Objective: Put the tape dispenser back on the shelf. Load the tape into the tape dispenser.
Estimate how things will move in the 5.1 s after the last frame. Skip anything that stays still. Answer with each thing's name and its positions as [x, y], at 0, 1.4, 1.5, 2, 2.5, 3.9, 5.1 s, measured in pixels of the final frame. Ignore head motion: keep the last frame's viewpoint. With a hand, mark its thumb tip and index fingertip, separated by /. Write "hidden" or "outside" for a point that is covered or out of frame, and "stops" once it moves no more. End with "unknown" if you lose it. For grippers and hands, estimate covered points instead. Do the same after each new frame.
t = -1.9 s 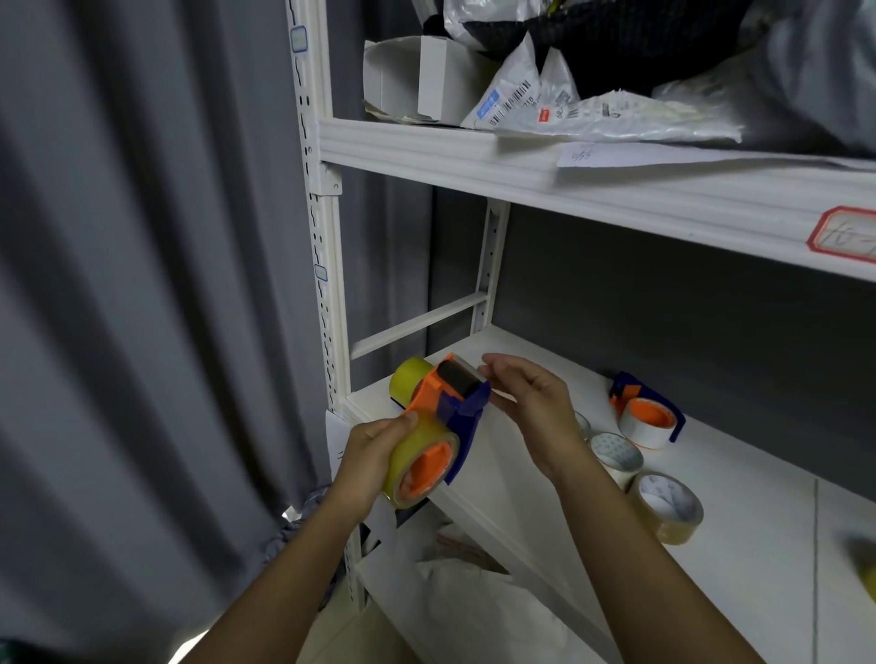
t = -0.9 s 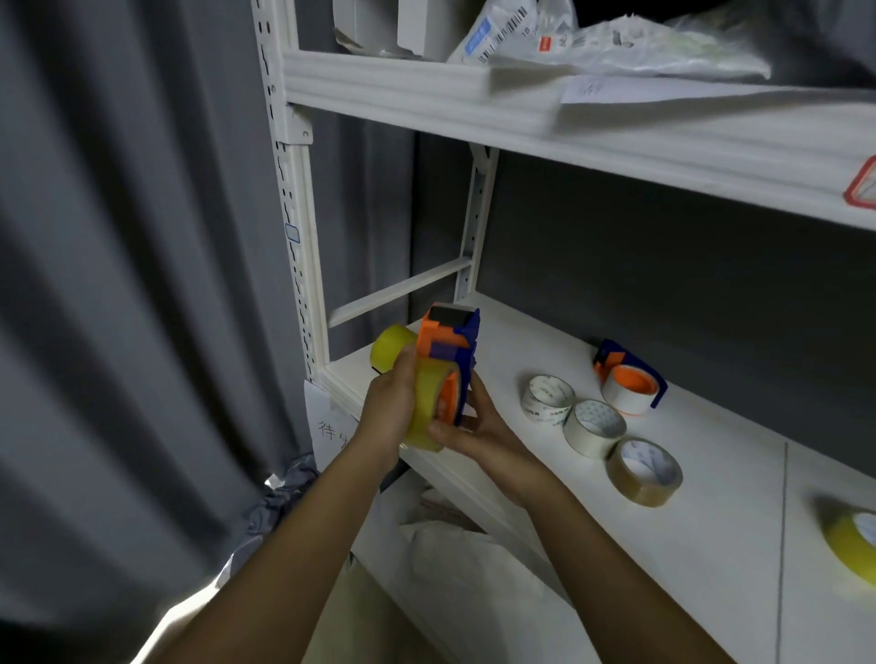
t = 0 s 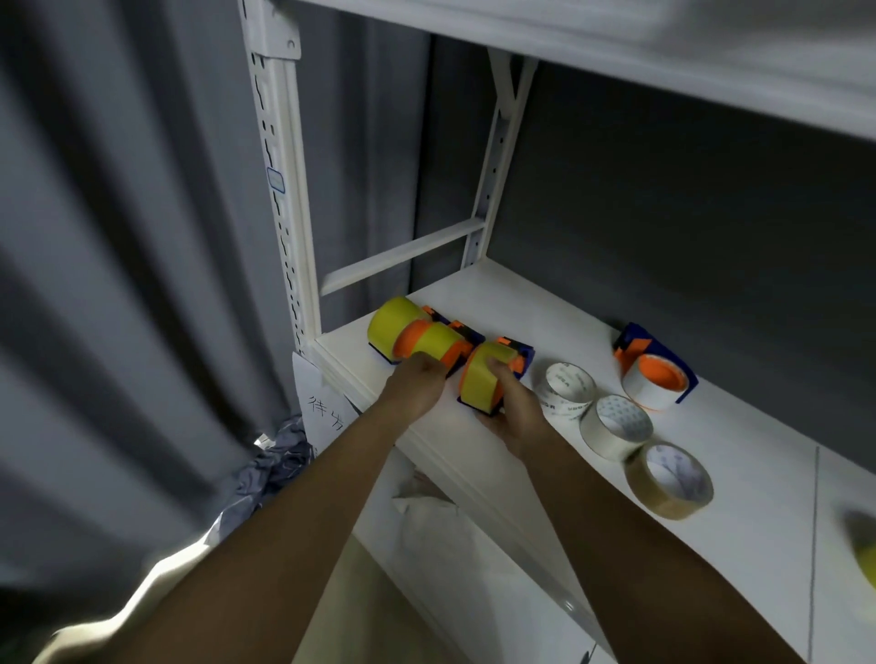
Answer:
yellow tape roll: [868, 563] [868, 563] [868, 563] [868, 563] [868, 563] [874, 631] [594, 433]
left hand: [440, 366]/[439, 375] [660, 429]/[653, 426] [690, 440]/[680, 443] [863, 557]/[862, 561] outside outside [631, 445]/[602, 436]
right hand: [484, 359]/[485, 370] [765, 517]/[740, 513] [794, 531]/[763, 523] outside outside outside [676, 443]/[663, 432]

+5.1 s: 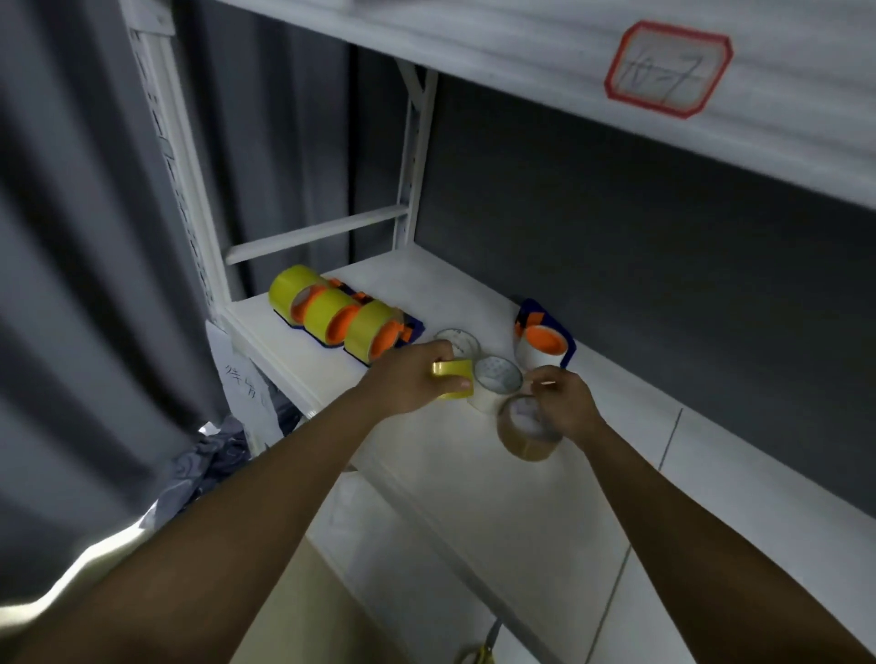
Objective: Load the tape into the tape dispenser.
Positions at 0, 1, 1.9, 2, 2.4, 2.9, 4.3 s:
orange and blue tape dispenser: [543, 337] [568, 343] [475, 332] [463, 324] [438, 299] [445, 288] [346, 287]
yellow tape roll: [450, 378] [434, 385] [397, 410] stops
plain white tape core: [541, 349] [538, 347] [466, 349] [454, 347] [412, 325] [403, 313] [357, 327]
left hand: [467, 380]/[446, 375] [451, 404]/[428, 396] [424, 337]/[438, 348] [419, 331]/[436, 341] [376, 293]/[401, 293] [362, 275]/[388, 281] [335, 303]/[356, 304]
right hand: [531, 390]/[521, 382] [534, 354]/[545, 340] [464, 359]/[478, 336] [446, 364]/[458, 347] [438, 317]/[456, 289] [433, 290]/[414, 287] [379, 279]/[352, 278]

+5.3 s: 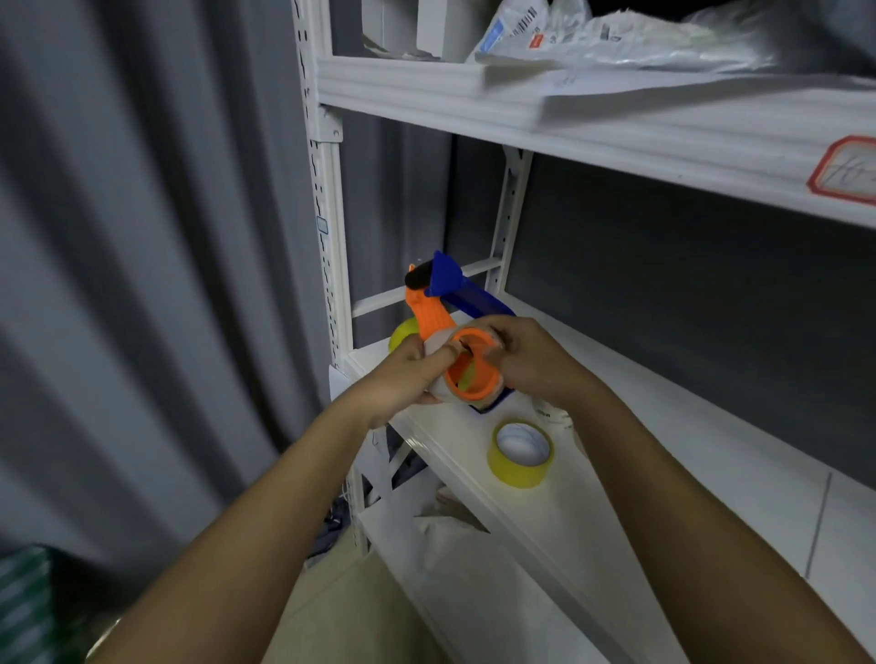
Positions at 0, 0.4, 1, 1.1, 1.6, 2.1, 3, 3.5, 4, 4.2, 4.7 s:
orange and blue tape dispenser: [458, 329] [459, 328] [462, 335] [473, 335] [477, 340] [425, 342] [552, 402] [561, 400] [546, 385] [547, 386] [605, 406]
plain white tape core: [463, 366] [458, 361] [463, 379] [466, 378] [483, 391] [587, 424] [724, 508] [755, 506] [755, 506] [755, 506] [730, 490]
off-white tape roll: [613, 433] [613, 433] [613, 433] [613, 433] [613, 433] [613, 433] [613, 433] [632, 420] [686, 410] stops
white tape roll with green print: [562, 401] [562, 401] [562, 401] [562, 401] [562, 401] [562, 401] [562, 401] [562, 401] [564, 395] [592, 419] [648, 435]
left hand: [461, 337]/[469, 348] [462, 349]/[460, 342] [444, 329]/[465, 333] [451, 326]/[477, 328] [454, 332]/[476, 352] [409, 329]/[423, 350] [543, 393]/[545, 395] [548, 395]/[564, 402] [533, 379]/[544, 393] [535, 377]/[550, 384] [598, 395]/[598, 410]
right hand: [476, 348]/[457, 334] [470, 347]/[458, 330] [484, 360]/[479, 334] [481, 340]/[475, 339] [481, 350]/[487, 350] [575, 389]/[607, 387] [669, 517]/[721, 469] [612, 467]/[614, 417] [579, 431]/[561, 386] [595, 438]/[582, 414] [693, 518]/[736, 492]

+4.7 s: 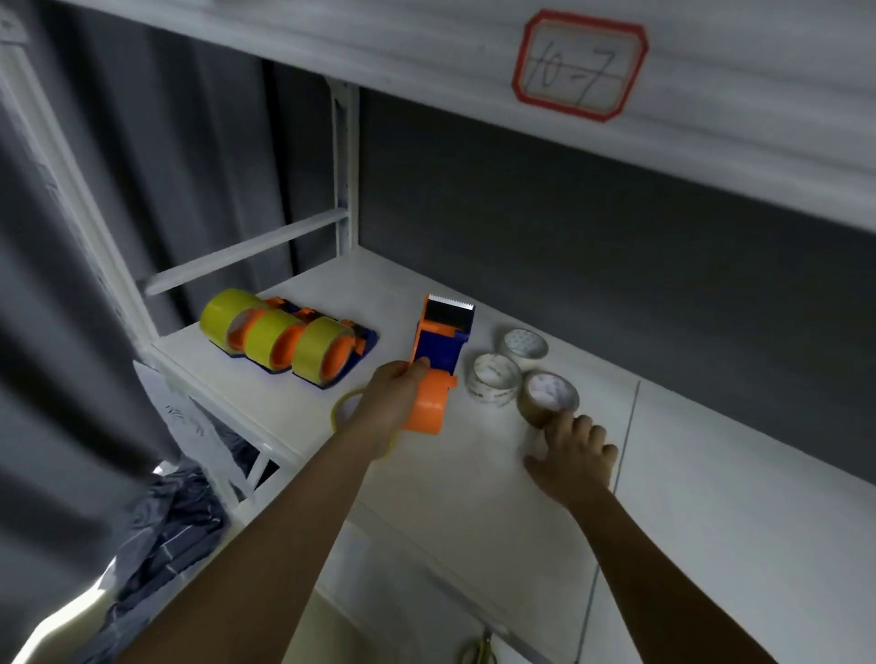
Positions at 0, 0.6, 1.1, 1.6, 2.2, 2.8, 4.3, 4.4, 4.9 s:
orange and blue tape dispenser: [437, 364] [443, 368] [368, 359] [251, 378] [240, 333] [224, 330] [223, 354] [229, 362] [288, 381]
yellow tape roll: [356, 418] [356, 418] [356, 418] [359, 430] [330, 363] [258, 387] [249, 389] [255, 395] [295, 426]
plain white tape core: [554, 423] [537, 410] stops
left hand: [427, 355]/[431, 370] [432, 358]/[436, 376] [349, 334]/[354, 351] [225, 362]/[244, 375] [198, 333]/[232, 324] [186, 334]/[230, 319] [198, 345]/[254, 369] [215, 355]/[267, 376] [253, 400]/[296, 396]
right hand: [529, 453]/[563, 421] [521, 423]/[525, 389] [421, 420]/[411, 405] [329, 440]/[377, 383] [331, 338]/[345, 321] [251, 364]/[284, 327] [278, 337]/[279, 351] [293, 334]/[269, 357] [337, 389]/[301, 415]

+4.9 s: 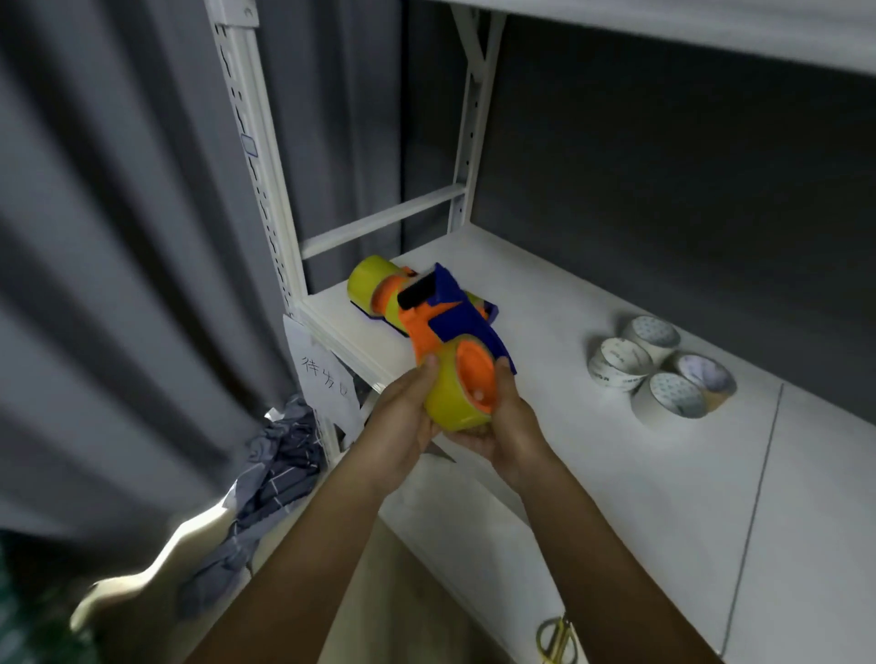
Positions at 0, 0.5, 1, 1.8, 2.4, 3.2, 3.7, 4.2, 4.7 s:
orange and blue tape dispenser: [453, 342] [459, 352] [466, 359] [476, 351] [469, 357] [503, 358] [495, 353] [485, 349] [476, 368]
yellow tape roll: [461, 383] [454, 392] [454, 404] [459, 406] [462, 407] [487, 415] [486, 404] [480, 410] [464, 412]
left hand: [433, 355]/[457, 356] [449, 400]/[464, 359] [445, 402]/[472, 384] [451, 406]/[477, 369] [463, 399]/[475, 368] [500, 353]/[522, 393] [484, 344]/[500, 387] [477, 347]/[490, 389] [467, 351]/[481, 395]
right hand: [495, 354]/[459, 375] [444, 430]/[462, 347] [439, 446]/[472, 354] [484, 354]/[470, 362] [500, 414]/[484, 395] [526, 353]/[516, 363] [512, 356]/[481, 355] [479, 366]/[466, 362] [482, 348]/[477, 358]

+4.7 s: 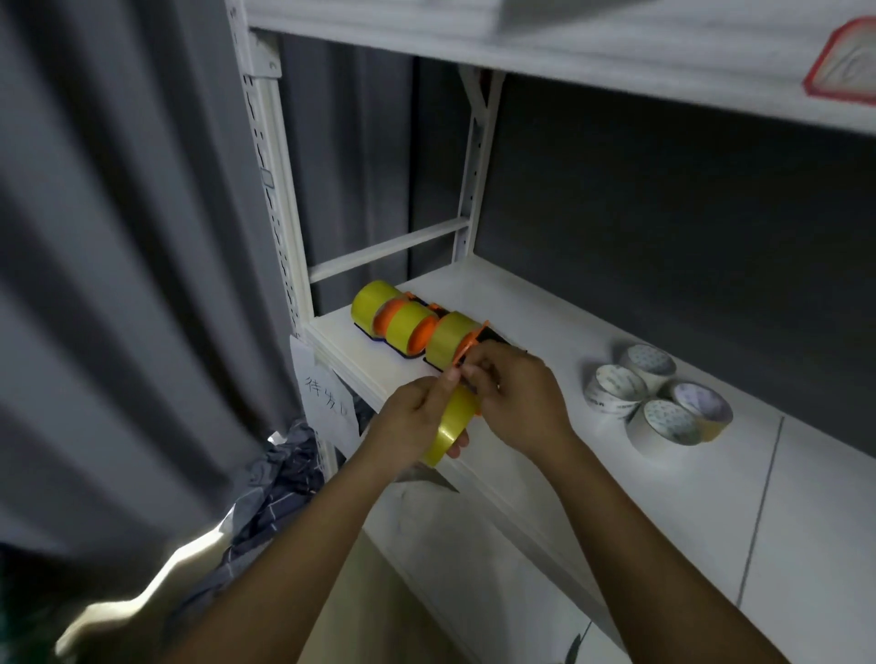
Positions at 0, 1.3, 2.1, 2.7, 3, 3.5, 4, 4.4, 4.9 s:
orange and blue tape dispenser: [464, 382] [443, 376] [435, 340] [434, 328] [431, 332] [429, 326] [429, 330] [425, 339] [421, 351]
yellow tape roll: [450, 423] [426, 417] [413, 379] [414, 368] [411, 372] [401, 366] [400, 367] [396, 370] [392, 384]
left hand: [455, 365]/[469, 409] [438, 376]/[459, 404] [423, 344]/[434, 371] [418, 336]/[432, 355] [412, 345]/[426, 365] [405, 332]/[418, 360] [416, 326]/[417, 357] [404, 343]/[415, 340] [399, 330]/[406, 337]
right hand: [471, 363]/[466, 374] [473, 315]/[470, 324] [484, 282]/[484, 291] [484, 269]/[482, 285] [475, 274]/[471, 287] [471, 249]/[468, 255] [479, 253]/[481, 264] [506, 245]/[499, 259] [497, 264]/[490, 267]

